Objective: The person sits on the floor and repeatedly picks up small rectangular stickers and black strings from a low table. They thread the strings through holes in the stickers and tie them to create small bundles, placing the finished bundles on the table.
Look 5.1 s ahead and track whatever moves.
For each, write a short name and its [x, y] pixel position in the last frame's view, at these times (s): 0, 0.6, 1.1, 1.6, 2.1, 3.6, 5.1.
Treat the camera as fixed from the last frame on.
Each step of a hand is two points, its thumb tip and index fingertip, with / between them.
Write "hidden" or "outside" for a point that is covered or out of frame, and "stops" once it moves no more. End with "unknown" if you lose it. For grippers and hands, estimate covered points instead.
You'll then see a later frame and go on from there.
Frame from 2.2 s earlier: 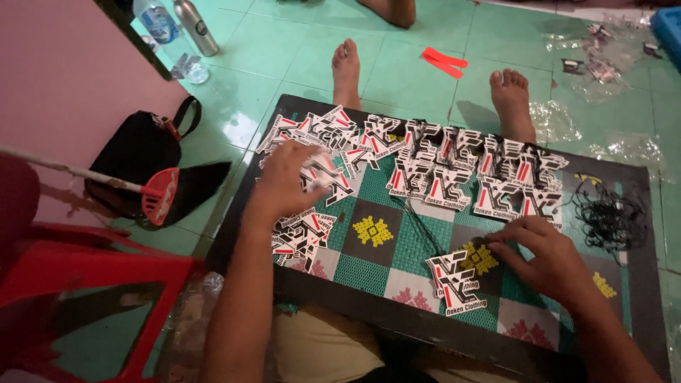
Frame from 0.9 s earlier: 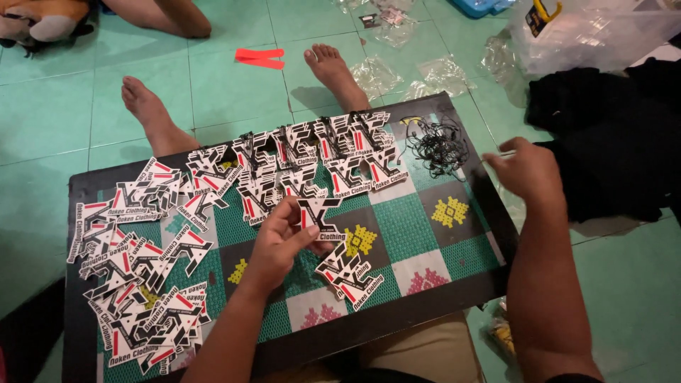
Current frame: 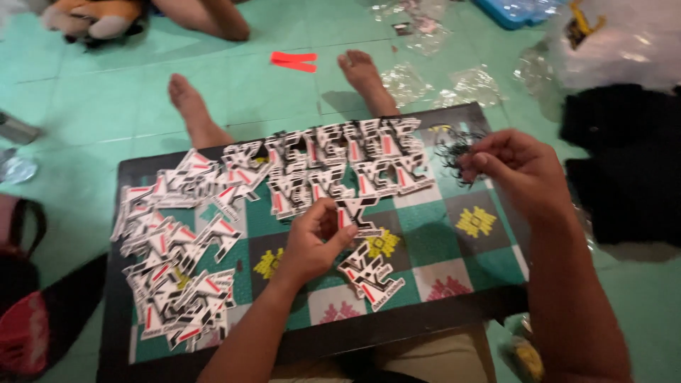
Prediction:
white logo sticker tag: [356, 216] [356, 216] [359, 220] [358, 224] [354, 239] [385, 312] [385, 312]
thin black string: [464, 162] [369, 200] [360, 205] [357, 207] [356, 215] [311, 245] hidden
left hand: [355, 228]/[343, 218] [356, 232]/[343, 217] [359, 237]/[347, 221] [361, 237]/[354, 217] [344, 224]/[355, 206] [288, 204]/[278, 203] [362, 270]/[353, 249]
right hand: [475, 158]/[474, 152] [372, 202]/[371, 190] [364, 202]/[363, 199] [362, 203]/[360, 192] [365, 219]/[361, 219] [388, 260]/[384, 252] [382, 242]/[381, 244]

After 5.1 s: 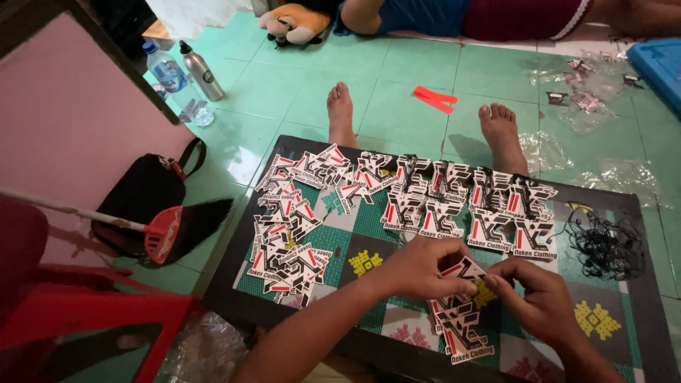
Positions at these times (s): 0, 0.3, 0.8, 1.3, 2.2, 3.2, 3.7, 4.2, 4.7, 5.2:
white logo sticker tag: [462, 272] [463, 269] [458, 268] [454, 274] [457, 273] [456, 273] [458, 285] [458, 274] [454, 268] [472, 289]
thin black string: hidden hidden hidden hidden [595, 262] [603, 280] [487, 274] [488, 270] [492, 276] [467, 275]
left hand: [475, 291]/[467, 271] [465, 275]/[448, 269] [462, 274]/[443, 275] [462, 281]/[439, 274] [464, 282]/[448, 275] [464, 280]/[458, 274] [468, 299]/[469, 289] [465, 283]/[466, 278] [459, 275]/[458, 270] [471, 296]/[474, 289]
right hand: [491, 279]/[487, 282] [538, 274]/[538, 269] [636, 304]/[638, 290] [603, 286]/[599, 280] [604, 269]/[602, 257] [648, 257]/[646, 253] [496, 286]/[490, 273] [525, 279]/[522, 281] [520, 282]/[520, 288] [475, 301]/[471, 267]

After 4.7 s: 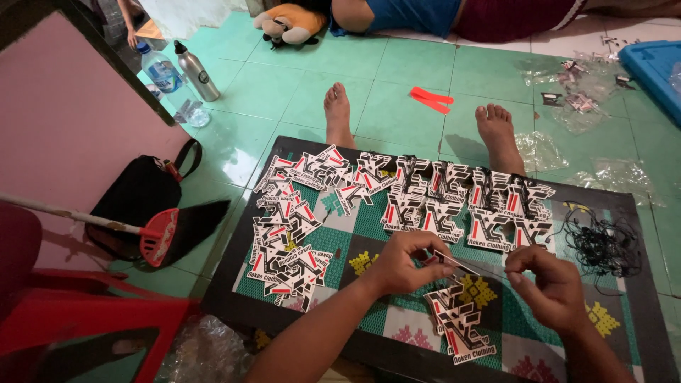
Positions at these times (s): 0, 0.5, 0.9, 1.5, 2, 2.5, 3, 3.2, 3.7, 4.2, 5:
white logo sticker tag: [447, 263] [464, 284] [465, 281] [461, 268] [458, 274] [460, 275] [460, 278] [461, 276] [462, 276] [462, 279] [464, 281]
thin black string: [484, 270] [460, 270] [472, 273] [490, 277] [472, 274] [471, 275] [472, 273] [473, 273] [474, 274] [473, 273] [470, 264]
left hand: [451, 270]/[451, 265] [464, 290]/[467, 284] [462, 287]/[464, 279] [462, 274]/[452, 267] [459, 276]/[454, 269] [469, 281]/[468, 265] [471, 284]/[473, 263] [470, 284]/[469, 264] [471, 281]/[469, 262] [471, 286]/[473, 267] [451, 272]/[461, 267]
right hand: [512, 276]/[512, 282] [469, 296]/[464, 262] [473, 287]/[466, 268] [500, 264]/[500, 266] [476, 274]/[480, 275] [474, 274]/[478, 276] [474, 274]/[479, 274] [478, 274]/[482, 275] [478, 277]/[480, 277] [478, 274]/[481, 276] [476, 278]/[478, 268]

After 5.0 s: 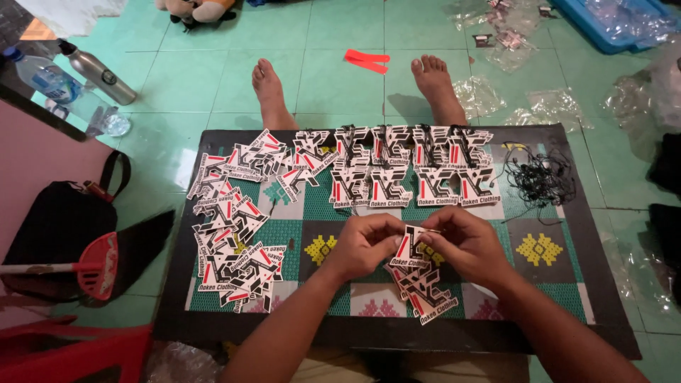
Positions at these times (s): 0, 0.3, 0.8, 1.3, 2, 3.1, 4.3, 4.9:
white logo sticker tag: [414, 247] [409, 249] [423, 269] [453, 309] [437, 303] [431, 292] hidden hidden
small stack of strung sticker tags: [420, 285] [420, 285] [420, 285] [420, 285] [420, 279] [417, 273] stops
thin black string: [417, 229] [412, 231] [394, 226] [393, 243] hidden hidden hidden hidden
left hand: [400, 240]/[409, 234] [402, 237]/[409, 237] [372, 212]/[374, 211] [378, 225]/[380, 231] [377, 245]/[398, 228] [384, 250]/[399, 240] [389, 250]/[396, 251] [389, 253]/[397, 253]
right hand: [425, 241]/[425, 231] [422, 242]/[422, 231] [435, 249]/[434, 247] [450, 295]/[446, 294] [461, 323]/[424, 298] [440, 312]/[413, 292] [434, 296]/[407, 276] [436, 291]/[407, 272]

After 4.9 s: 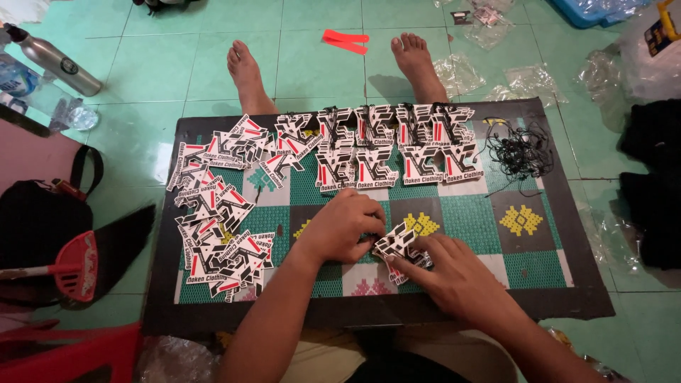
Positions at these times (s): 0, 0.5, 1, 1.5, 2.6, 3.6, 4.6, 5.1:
small stack of strung sticker tags: [403, 253] [401, 250] [399, 249] [401, 249] [412, 267] [418, 287] [421, 283] [420, 281]
bunch of black tag strings: [373, 235] [372, 237] [377, 232] [370, 228] [382, 246] [394, 271] [394, 267] [393, 265]
left hand: [374, 239]/[382, 239] [371, 239]/[382, 241] [370, 228]/[385, 228] [349, 215]/[370, 200] [376, 245]/[375, 240] [392, 278]/[391, 270] stops
right hand: [422, 274]/[393, 257] [415, 272]/[381, 264] [411, 276]/[384, 266] [415, 278]/[388, 264] [411, 324]/[399, 281] [418, 308]/[414, 304] [426, 319]/[416, 302] [435, 315]/[417, 308]

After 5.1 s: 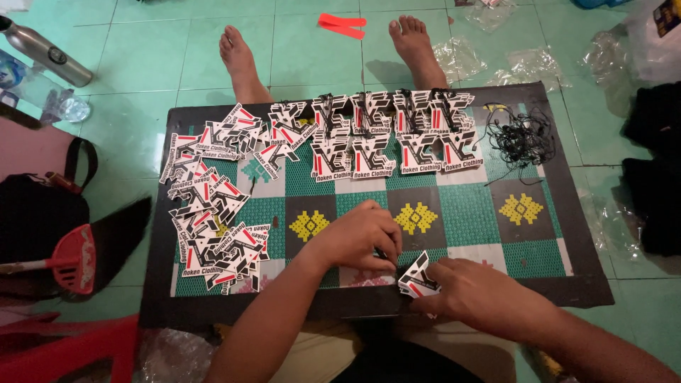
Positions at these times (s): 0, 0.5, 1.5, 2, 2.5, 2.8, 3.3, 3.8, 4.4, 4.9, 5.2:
small stack of strung sticker tags: [421, 278] [410, 262] [422, 252] [426, 248] [430, 248] [432, 248] [442, 248] [440, 248] [438, 245] stops
bunch of black tag strings: [394, 261] [384, 250] [391, 234] [392, 230] [391, 229] [390, 228] [389, 221] [388, 234] [402, 234] stops
left hand: [393, 271]/[392, 263] [381, 266]/[410, 236] [381, 235]/[388, 234] [374, 222]/[397, 224] [374, 225]/[385, 222] [374, 224]/[373, 225] [362, 208]/[362, 212] [358, 233]/[362, 223] [400, 260]/[397, 228] [409, 265]/[402, 235] [402, 256]/[400, 236]
right hand: [437, 312]/[418, 304] [425, 288]/[409, 284] [444, 279]/[425, 276] [452, 264]/[420, 275] [452, 268]/[422, 275] [453, 269]/[429, 270] [466, 273]/[440, 273] [463, 270]/[436, 270] [465, 265]/[436, 267] [456, 262]/[435, 267] [462, 263]/[435, 266]

